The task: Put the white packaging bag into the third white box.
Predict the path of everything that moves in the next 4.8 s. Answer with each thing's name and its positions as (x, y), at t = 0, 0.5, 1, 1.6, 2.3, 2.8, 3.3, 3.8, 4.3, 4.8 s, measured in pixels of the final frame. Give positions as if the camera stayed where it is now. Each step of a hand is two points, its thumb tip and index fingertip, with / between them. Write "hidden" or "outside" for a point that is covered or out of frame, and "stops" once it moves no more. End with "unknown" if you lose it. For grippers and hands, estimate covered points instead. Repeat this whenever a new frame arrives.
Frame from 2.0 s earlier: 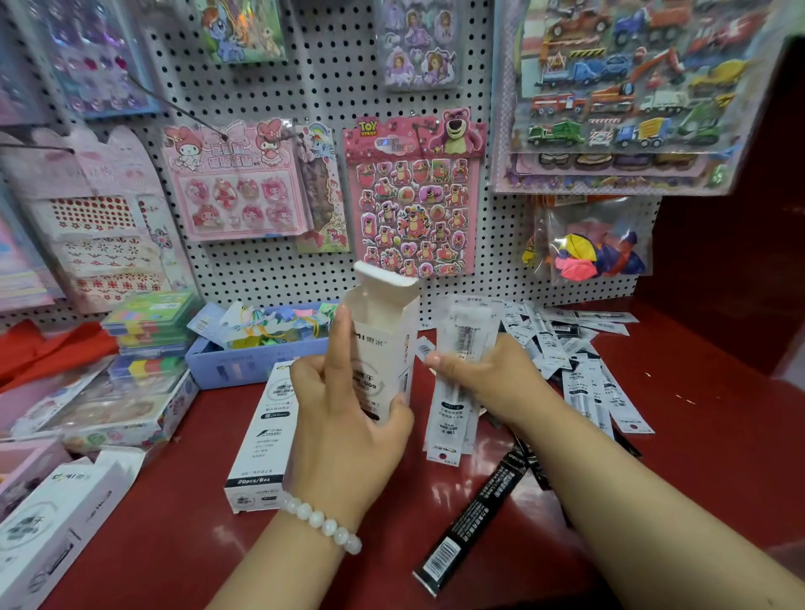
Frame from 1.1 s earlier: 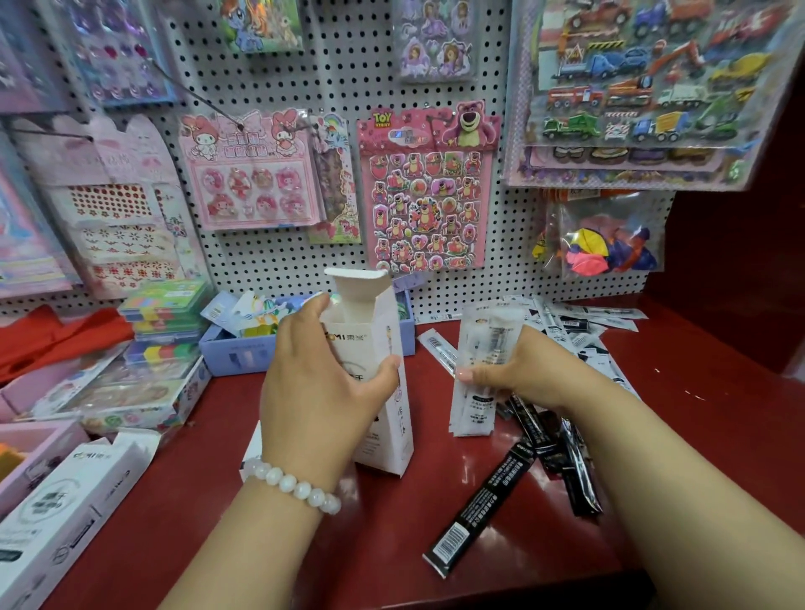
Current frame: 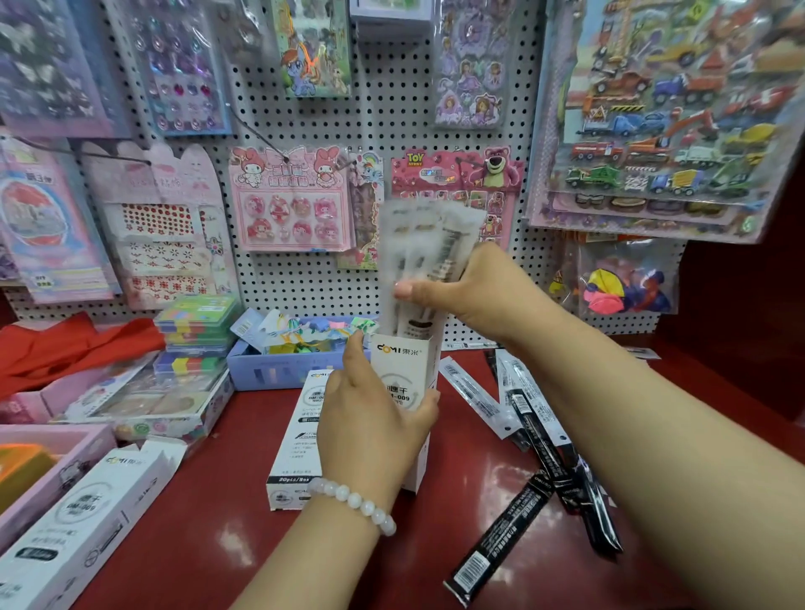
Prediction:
white cardboard refill box: (405, 400) (404, 393) (419, 420) (421, 432) (429, 436) (463, 374) stops
bunch of white packaging bags: hidden hidden (466, 383) (519, 338) (506, 391) (549, 339) (555, 379) (562, 382) (611, 366) (539, 353)
left hand: (436, 388)/(356, 326) (433, 411)/(352, 349) (420, 433)/(378, 385) (418, 435)/(382, 412) (439, 396)/(413, 369) (501, 383)/(479, 386) (497, 361)/(468, 358) (475, 344)/(475, 339) unknown
right hand: (393, 291)/(440, 308) (468, 262)/(460, 286) (483, 397)/(490, 389) (511, 350)/(515, 356) (500, 391)/(517, 384) (548, 324)/(553, 337) (541, 364)/(546, 362) (544, 365)/(546, 368) (598, 374)/(619, 373) (519, 357)/(554, 349)

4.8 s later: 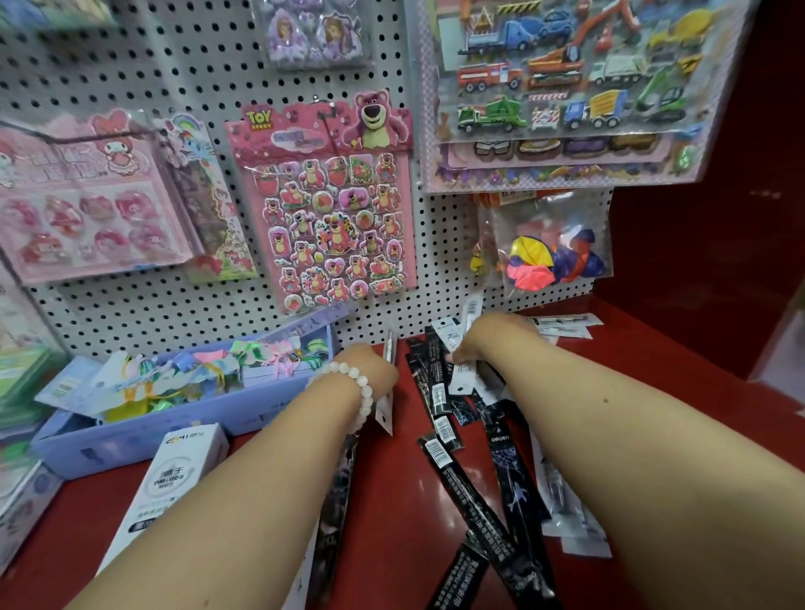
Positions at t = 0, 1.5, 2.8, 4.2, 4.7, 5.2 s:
white cardboard refill box: (256, 521) (256, 521) outside outside outside (143, 605)
bunch of white packaging bags: (468, 346) (480, 358) (418, 396) (170, 152) (238, 253) (257, 257)
left hand: (396, 381)/(389, 368) (396, 381)/(410, 379) (288, 469)/(269, 442) (234, 538)/(132, 441) (228, 517)/(177, 437) (228, 518)/(167, 415)
right hand: (444, 357)/(486, 337) (456, 370)/(460, 353) (368, 409)/(375, 395) (36, 195)/(30, 190) (93, 309)/(158, 242) (153, 331)/(149, 302)

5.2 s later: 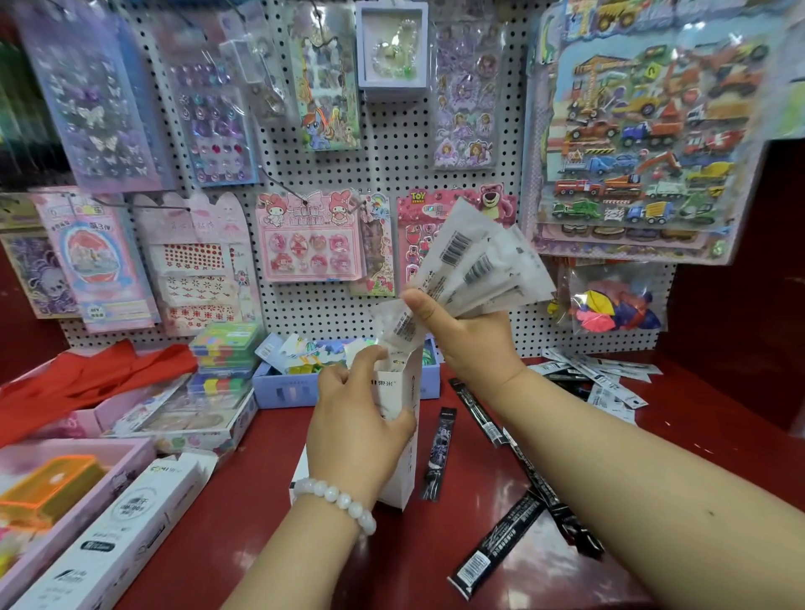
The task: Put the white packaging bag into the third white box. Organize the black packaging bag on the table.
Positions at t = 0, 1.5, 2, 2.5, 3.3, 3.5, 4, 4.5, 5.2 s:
white cardboard refill box: (396, 418) (391, 415) (394, 416) (377, 450) stops
bunch of white packaging bags: hidden hidden hidden (610, 456) (587, 440) (564, 427) (512, 397) (510, 390) (510, 386)
left hand: (413, 407)/(392, 349) (412, 397)/(344, 333) (414, 409)/(373, 366) (521, 415)/(498, 413) (599, 417)/(594, 419) (572, 402)/(566, 413) (520, 381)/(528, 383) (516, 376)/(530, 380) (516, 371)/(531, 372)
right hand: (411, 303)/(416, 290) (383, 299)/(371, 333) (507, 291)/(473, 332) (655, 382)/(649, 396) (654, 380)/(662, 405) (627, 369)/(641, 377) (620, 389)/(610, 380) (616, 363)/(607, 351) (579, 360)/(565, 350)

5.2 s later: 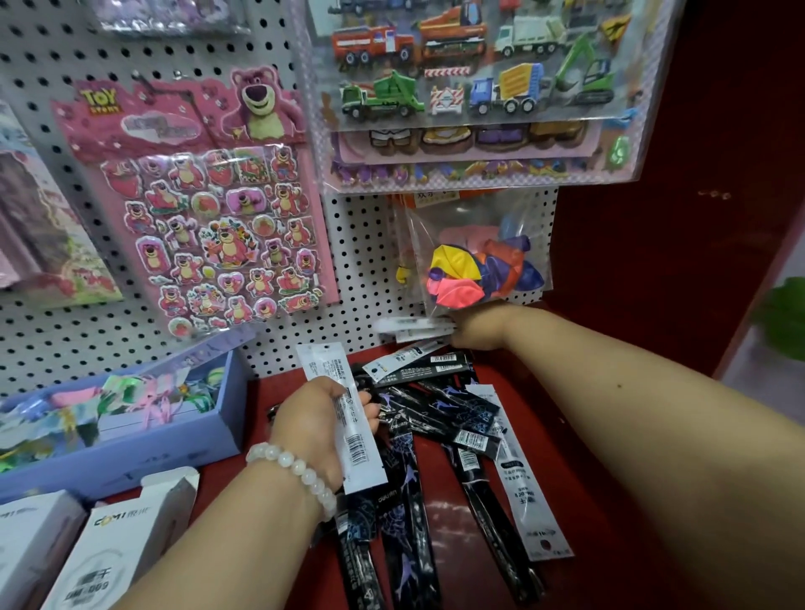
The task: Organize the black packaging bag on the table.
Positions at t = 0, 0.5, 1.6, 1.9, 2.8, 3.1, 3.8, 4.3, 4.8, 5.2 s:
bunch of white packaging bags: (345, 415) (331, 437) (319, 538) (351, 569) (235, 506) (244, 503) (260, 579) (261, 595) (304, 504) (261, 543)
left hand: (350, 391)/(368, 393) (334, 409)/(354, 413) (303, 480)/(344, 489) (266, 482)/(389, 486) (287, 567)/(257, 499) (291, 578)/(273, 542) outside outside outside outside
right hand: (451, 339)/(435, 326) (472, 347)/(464, 339) (449, 469)/(466, 468) (307, 593)/(353, 562) outside/(174, 433) (120, 570)/(182, 489) (212, 528)/(225, 528) (182, 543)/(215, 517) (249, 486)/(277, 508) (232, 492)/(238, 503)

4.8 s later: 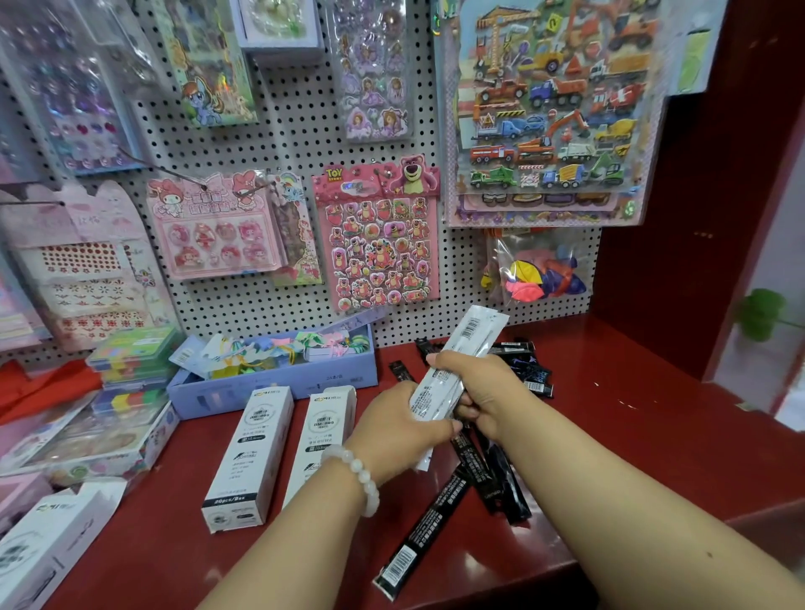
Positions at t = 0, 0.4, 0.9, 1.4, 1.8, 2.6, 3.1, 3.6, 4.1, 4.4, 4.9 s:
bunch of white packaging bags: (450, 375) (435, 383) (437, 389) (438, 399) (449, 379) (433, 397) (433, 397) (430, 403) (431, 386) (427, 389) (427, 404)
left hand: (458, 422)/(453, 406) (437, 397)/(450, 404) (436, 404)/(446, 405) (464, 421)/(466, 417) (473, 437)/(459, 408) (463, 448)/(439, 414) (422, 391)/(448, 403) (442, 419)/(454, 420) (454, 438)/(441, 401) (455, 447)/(433, 411) (427, 486)/(449, 462)
right hand: (426, 362)/(441, 371) (424, 358)/(425, 365) (446, 378)/(439, 374) (417, 353)/(419, 343) (417, 360)/(421, 350) (410, 387)/(414, 373) (419, 373)/(423, 374) (408, 371)/(413, 386) (402, 385)/(409, 373) (397, 406)/(401, 395) (414, 404)/(411, 399)

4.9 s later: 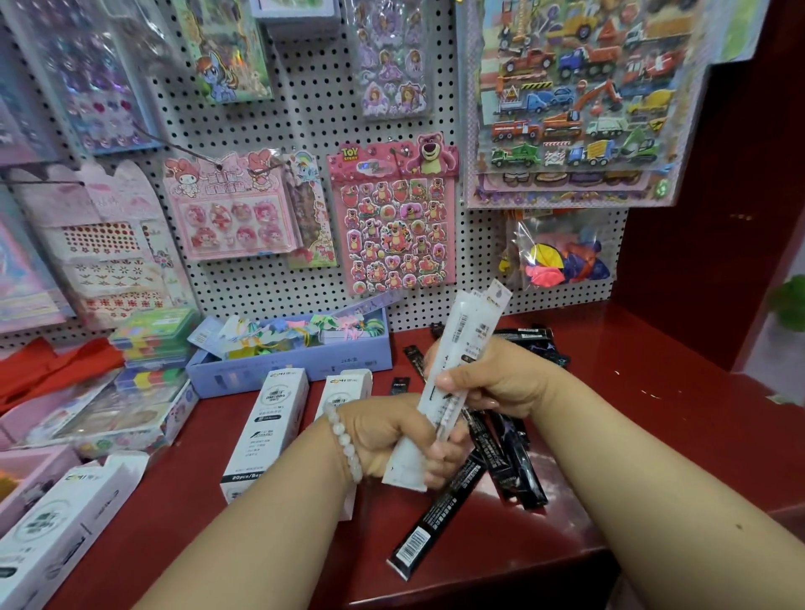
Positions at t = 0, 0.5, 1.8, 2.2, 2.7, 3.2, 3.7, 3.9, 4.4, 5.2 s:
white cardboard refill box: (340, 434) (342, 444) (280, 433) (282, 431) (278, 432) (275, 436) (272, 438) (274, 435) (266, 434) (272, 431)
bunch of white packaging bags: (444, 387) (456, 378) (368, 258) (374, 255) (376, 270) (335, 241) (313, 298) (304, 298) (285, 350) hidden
left hand: (443, 470)/(465, 447) (370, 390)/(342, 371) (340, 395)/(285, 343) (342, 396)/(301, 367) (345, 401)/(305, 367) (347, 403)/(305, 361) (342, 397)/(283, 359) (342, 399)/(278, 355) (344, 397)/(238, 322) (294, 371)/(279, 337)
right hand: (430, 387)/(427, 383) (431, 381)/(441, 371) (312, 255)/(335, 246) (327, 255)/(343, 258) (351, 274)/(353, 269) (307, 267)/(307, 257) (280, 354)/(276, 333) (280, 284)/(278, 263) (288, 359)/(300, 356) (319, 364)/(322, 333)

